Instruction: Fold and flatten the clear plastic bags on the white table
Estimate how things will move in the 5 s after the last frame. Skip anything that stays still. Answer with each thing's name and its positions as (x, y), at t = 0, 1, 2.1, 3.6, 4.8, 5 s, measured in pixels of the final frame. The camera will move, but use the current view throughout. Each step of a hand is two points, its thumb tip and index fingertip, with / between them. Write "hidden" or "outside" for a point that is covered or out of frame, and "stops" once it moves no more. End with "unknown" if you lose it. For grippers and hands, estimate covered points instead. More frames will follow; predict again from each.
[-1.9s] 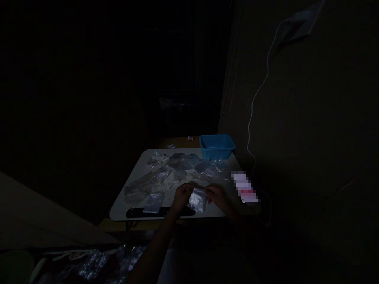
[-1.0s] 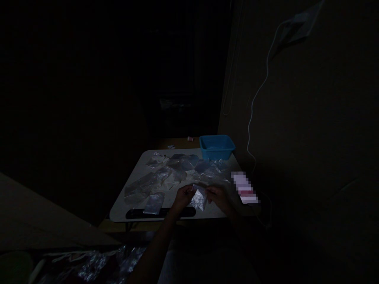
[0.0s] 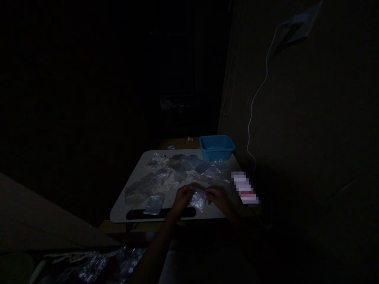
left hand: (194, 189)/(195, 191) (195, 190)/(195, 190) (195, 190)/(195, 192) (198, 194)/(198, 196) (199, 194)/(199, 197) (201, 196)/(199, 200)

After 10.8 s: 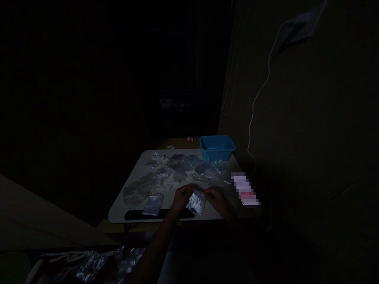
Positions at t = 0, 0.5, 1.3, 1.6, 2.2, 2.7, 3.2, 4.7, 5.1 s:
clear plastic bag: (196, 202) (197, 200) (196, 201) (199, 197) (199, 199) (200, 206) (199, 199) (200, 195) (201, 192)
left hand: (194, 189)/(194, 191) (193, 187)/(193, 190) (194, 189)/(195, 190) (195, 189)/(196, 189) (197, 191)/(197, 193) (199, 197)/(199, 199) (194, 190)/(194, 193) stops

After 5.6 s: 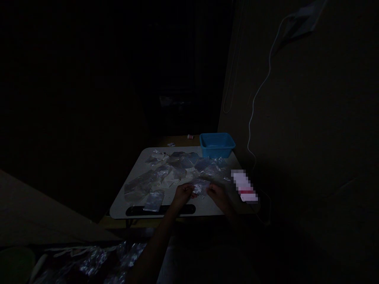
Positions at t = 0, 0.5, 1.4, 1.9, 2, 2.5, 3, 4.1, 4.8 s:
clear plastic bag: (200, 187) (198, 190) (201, 195) (199, 195) (197, 194) (199, 195) (200, 195) hidden (199, 195)
left hand: (195, 186)/(195, 190) (181, 192)/(184, 188) (200, 201)/(201, 187) (195, 197)/(196, 185) (191, 194)/(191, 184) (205, 200)/(205, 189) (196, 196)/(196, 185) (203, 200)/(203, 188) (197, 196)/(198, 186)
right hand: (206, 189)/(208, 193) (204, 190)/(200, 187) (201, 205)/(200, 190) (200, 204)/(199, 192) (200, 204)/(200, 192) (199, 207)/(199, 192) (198, 207)/(200, 192) (199, 210)/(198, 199) (198, 210)/(197, 198)

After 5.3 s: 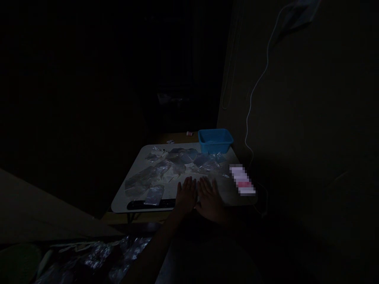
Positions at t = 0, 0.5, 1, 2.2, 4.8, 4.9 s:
clear plastic bag: (197, 189) (198, 189) (194, 188) (193, 186) hidden (206, 139)
left hand: (195, 191)/(197, 181) (196, 191)/(196, 181) (188, 188)/(187, 178) (183, 179)/(183, 174) (187, 142)/(189, 140) (184, 144)/(185, 141)
right hand: (195, 203)/(197, 183) (194, 206)/(198, 186) (192, 207)/(199, 185) (200, 183)/(196, 182) unknown

